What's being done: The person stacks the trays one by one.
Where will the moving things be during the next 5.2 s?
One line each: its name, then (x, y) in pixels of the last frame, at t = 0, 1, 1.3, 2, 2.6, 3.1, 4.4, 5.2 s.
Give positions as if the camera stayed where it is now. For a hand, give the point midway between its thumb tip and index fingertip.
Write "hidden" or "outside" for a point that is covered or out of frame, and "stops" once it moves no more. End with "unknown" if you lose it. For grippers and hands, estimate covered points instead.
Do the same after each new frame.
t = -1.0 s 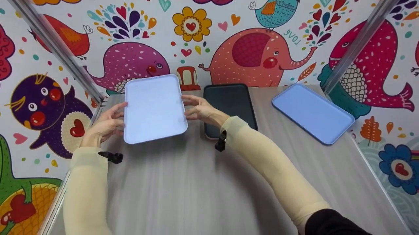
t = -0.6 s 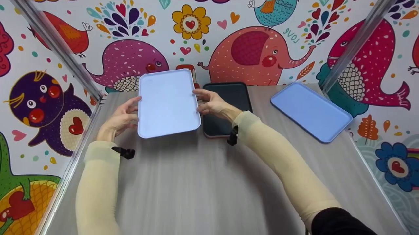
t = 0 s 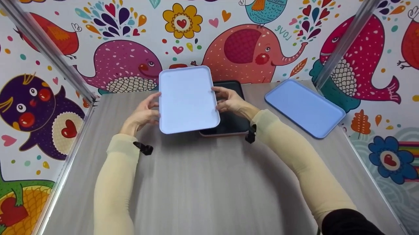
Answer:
pale lavender-blue tray: (188, 99) (220, 103) (223, 105) stops
left hand: (160, 107) (195, 110) (199, 111) (200, 115) (205, 113) (222, 110) (261, 110) (274, 111)
right hand: (213, 101) (242, 106) (245, 108) (244, 111) (251, 110) (270, 111) (331, 126) (328, 127)

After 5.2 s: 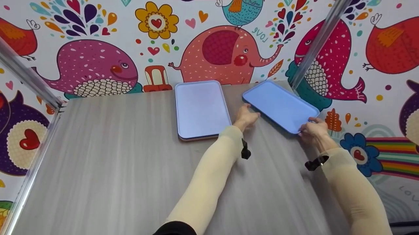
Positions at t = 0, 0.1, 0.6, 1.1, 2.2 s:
medium blue tray: (280, 106) (280, 106) (281, 104) (280, 97) (276, 103)
left hand: (254, 113) (257, 112) (267, 112) (262, 106) (250, 104)
right hand: (305, 126) (304, 125) (304, 124) (298, 122) (298, 100)

